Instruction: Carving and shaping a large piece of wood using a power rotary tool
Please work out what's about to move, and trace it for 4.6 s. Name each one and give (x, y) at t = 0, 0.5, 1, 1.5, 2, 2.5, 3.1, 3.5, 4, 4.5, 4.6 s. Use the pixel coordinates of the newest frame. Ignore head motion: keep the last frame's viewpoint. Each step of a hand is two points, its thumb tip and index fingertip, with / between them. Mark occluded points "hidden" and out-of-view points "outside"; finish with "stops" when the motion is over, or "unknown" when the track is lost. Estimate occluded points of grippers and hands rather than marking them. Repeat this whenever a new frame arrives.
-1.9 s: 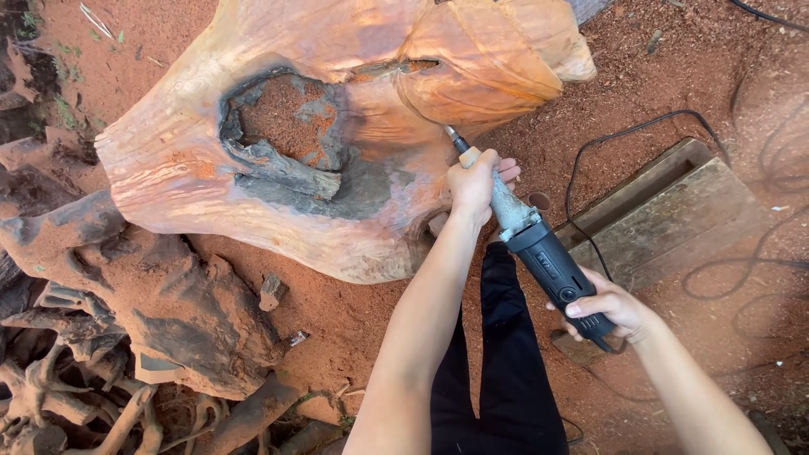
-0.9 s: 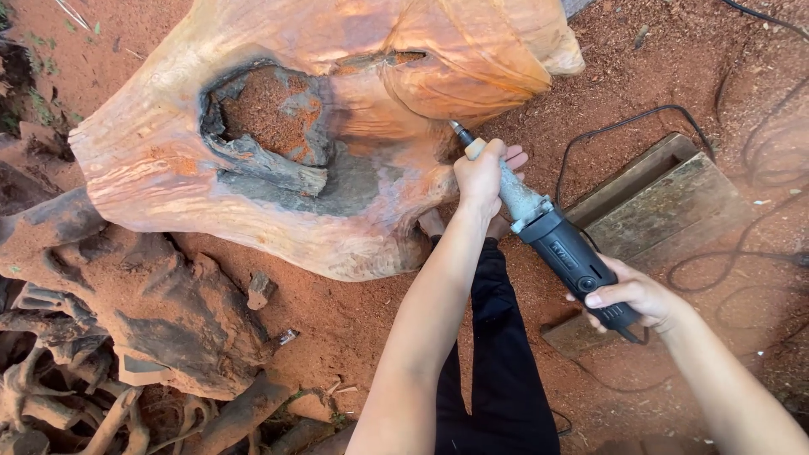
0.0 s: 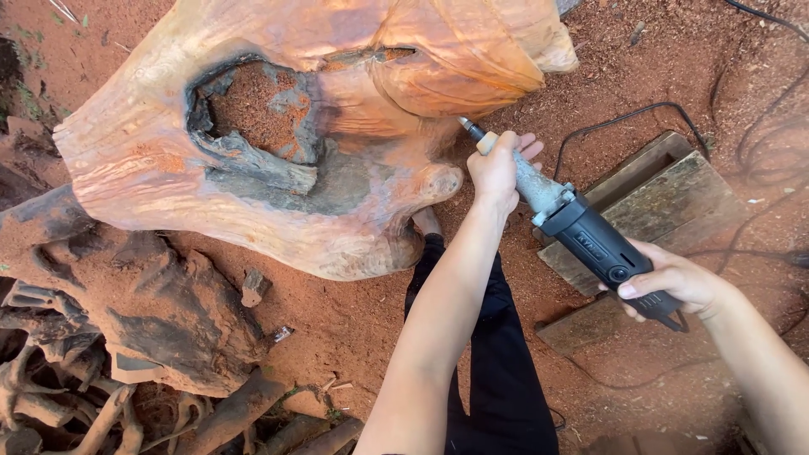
black and silver rotary grinder: (568, 220) (586, 215) (478, 286) (361, 232) (366, 238) (390, 244) (396, 241) (393, 247) (391, 250) (392, 242) (390, 239)
left hand: (512, 138)/(516, 138) (529, 135)/(532, 132) (484, 200)/(484, 202) (375, 146)/(374, 151) (385, 159)/(384, 166) (420, 168)/(415, 176) (438, 165)/(424, 174) (424, 175)/(420, 181) (413, 175)/(413, 178) (408, 169)/(410, 163) (406, 164)/(409, 157)
right hand: (628, 292)/(591, 249) (647, 290)/(609, 248) (481, 366)/(488, 314) (348, 313)/(358, 271) (346, 318)/(359, 277) (367, 316)/(376, 284) (368, 312)/(380, 279) (367, 319)/(380, 284) (368, 323)/(383, 283) (376, 310)/(389, 279) (376, 307)/(390, 274)

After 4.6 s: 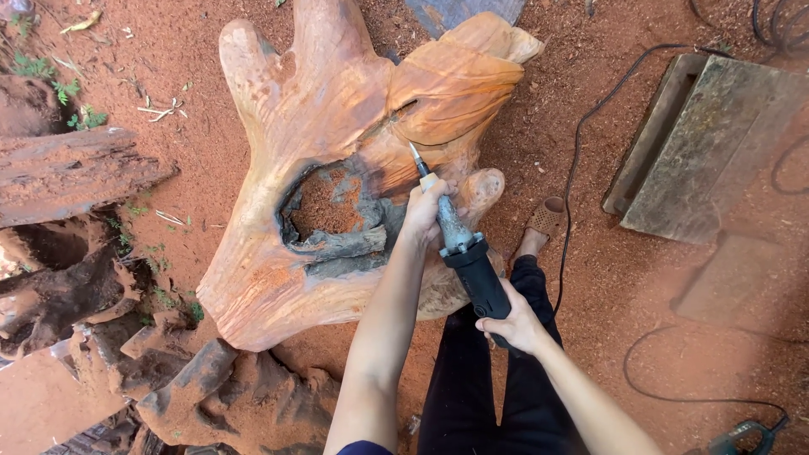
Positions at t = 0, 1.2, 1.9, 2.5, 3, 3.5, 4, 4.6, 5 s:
black and silver rotary grinder: (466, 257) (498, 220) (498, 210) (493, 206) (500, 181) (515, 170) (530, 153) (536, 127) (524, 123)
left hand: (456, 187)/(455, 182) (445, 154)/(447, 153) (440, 157)/(442, 156) (437, 155)/(437, 154) (435, 143)/(435, 147) (443, 137)/(445, 135) (442, 128)/(445, 118) (451, 122)/(454, 110) (448, 121)/(452, 121)
right hand: (478, 325)/(477, 290) (575, 312)/(557, 237) (580, 303)/(551, 217) (584, 295)/(556, 211) (614, 252)/(573, 168) (647, 226)/(588, 150) (703, 194)/(620, 117) (715, 141)/(622, 78) (684, 137)/(592, 78)

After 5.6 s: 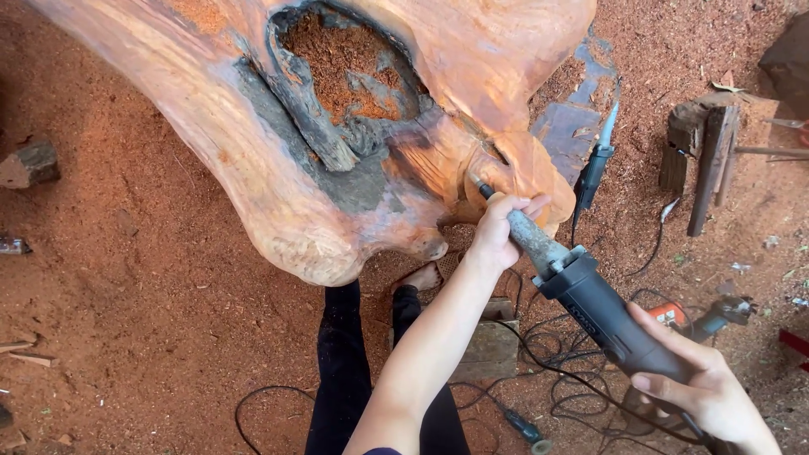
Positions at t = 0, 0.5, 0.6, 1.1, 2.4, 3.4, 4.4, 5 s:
black and silver rotary grinder: (571, 277) (562, 275) (564, 277) (591, 252) (653, 240) (636, 228) (631, 210) (623, 233)
left hand: (522, 203)/(515, 198) (510, 205)/(498, 212) (507, 208)/(499, 216) (531, 180)/(535, 183) (561, 200)/(572, 173) (543, 182)/(560, 156) (551, 141)/(544, 134) (537, 183)/(541, 176)
right hand: (635, 391)/(630, 310) (629, 391)/(620, 313) (639, 393)/(623, 314) (675, 351)/(658, 278) outside/(750, 244) (802, 328)/(732, 244) (751, 327)/(719, 233) (766, 330)/(712, 246)

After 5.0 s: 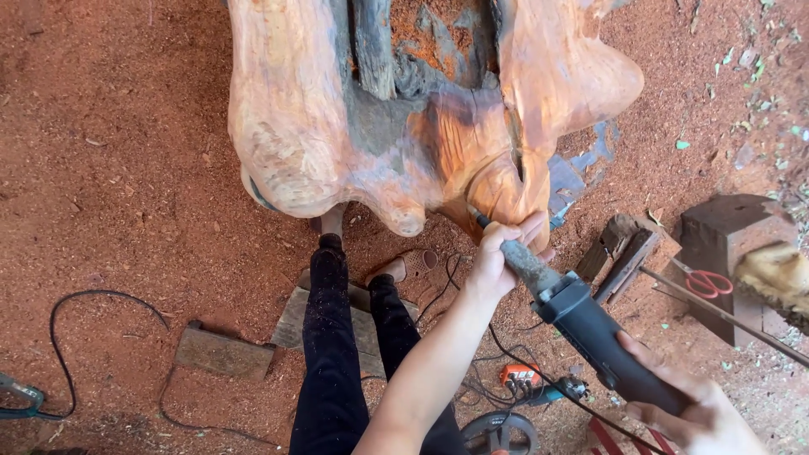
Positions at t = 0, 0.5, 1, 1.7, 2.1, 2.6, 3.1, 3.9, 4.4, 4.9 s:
black and silver rotary grinder: (565, 302) (586, 295) (571, 287) (559, 288) (520, 399) (512, 388) (414, 387) (504, 396) (546, 376) (562, 335)
left hand: (519, 229)/(523, 226) (568, 210)/(569, 204) (525, 228)/(522, 224) (539, 221)/(537, 220) (576, 342)/(574, 340) (537, 320)/(539, 313) (501, 330)/(505, 324) (507, 335)/(514, 332) (547, 310)/(535, 293) (538, 263)/(534, 263)
right hand: (635, 420)/(621, 340) (620, 397)/(627, 322) (626, 349)/(620, 307) (589, 352)/(586, 310) outside/(487, 417) outside/(511, 417) outside outside (576, 452)/(555, 391) (618, 416)/(588, 360)

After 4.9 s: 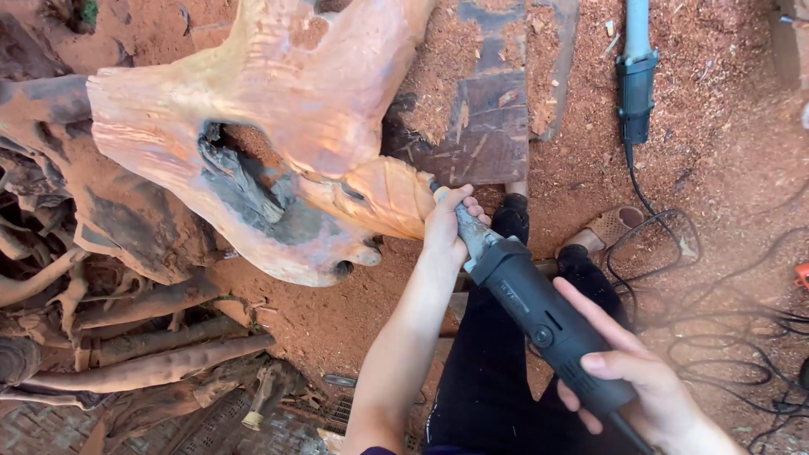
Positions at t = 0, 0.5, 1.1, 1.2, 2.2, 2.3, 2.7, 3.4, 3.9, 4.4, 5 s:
black and silver rotary grinder: (503, 265) (492, 244) (487, 245) (485, 245) (480, 264) (479, 265) (482, 273) (493, 271) (508, 266) (524, 278) (480, 217)
left hand: (465, 188)/(463, 191) (460, 184)/(459, 187) (457, 187)/(458, 185) (456, 188)/(458, 186) (455, 189)/(457, 189) (454, 188)/(456, 188) (455, 199)/(457, 188) (461, 199)/(461, 187) (469, 200)/(465, 189) (477, 213)/(479, 194) (433, 212)/(420, 173)
right hand: (590, 366)/(558, 282) (568, 309)/(540, 251) (551, 320)/(533, 255) (548, 324)/(532, 258) (538, 359)/(528, 287) (538, 360)/(528, 289) (543, 368)/(530, 294) (554, 356)/(536, 284) (576, 339)/(554, 274) (611, 357)/(567, 285) (511, 307)/(504, 269)

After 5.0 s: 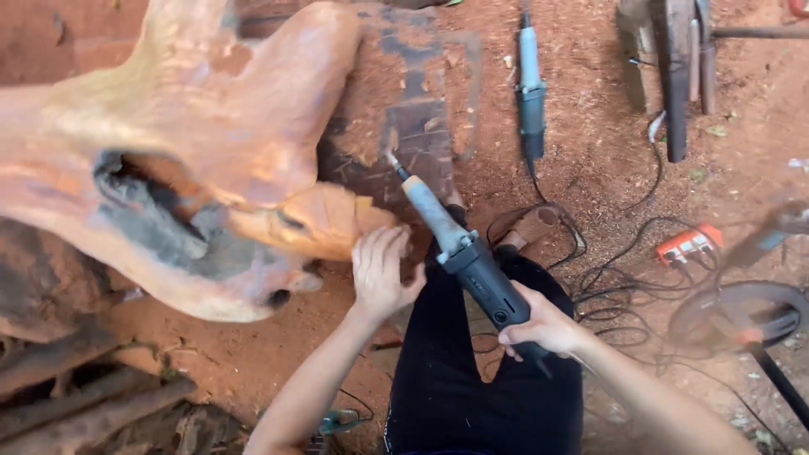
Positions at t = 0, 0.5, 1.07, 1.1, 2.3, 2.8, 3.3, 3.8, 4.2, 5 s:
black and silver rotary grinder: (464, 257) (474, 229) (472, 197) (472, 197) (470, 187) (473, 185) (463, 180) (466, 181) (464, 177) (463, 166)
left hand: (422, 259)/(408, 228) (446, 189)/(451, 185) (437, 164)/(436, 163) (437, 164)/(436, 163) (429, 155)/(429, 154) (430, 152)/(431, 153) (420, 146)/(423, 148) (419, 150)/(422, 151) (421, 140)/(424, 146) (413, 137)/(421, 139)
right hand: (501, 339)/(491, 303) (529, 296)/(520, 252) (537, 243)/(518, 202) (537, 243)/(518, 202) (539, 230)/(518, 190) (546, 226)/(522, 184) (541, 219)/(517, 177) (546, 218)/(519, 177) (541, 222)/(520, 180) (547, 197)/(519, 160)

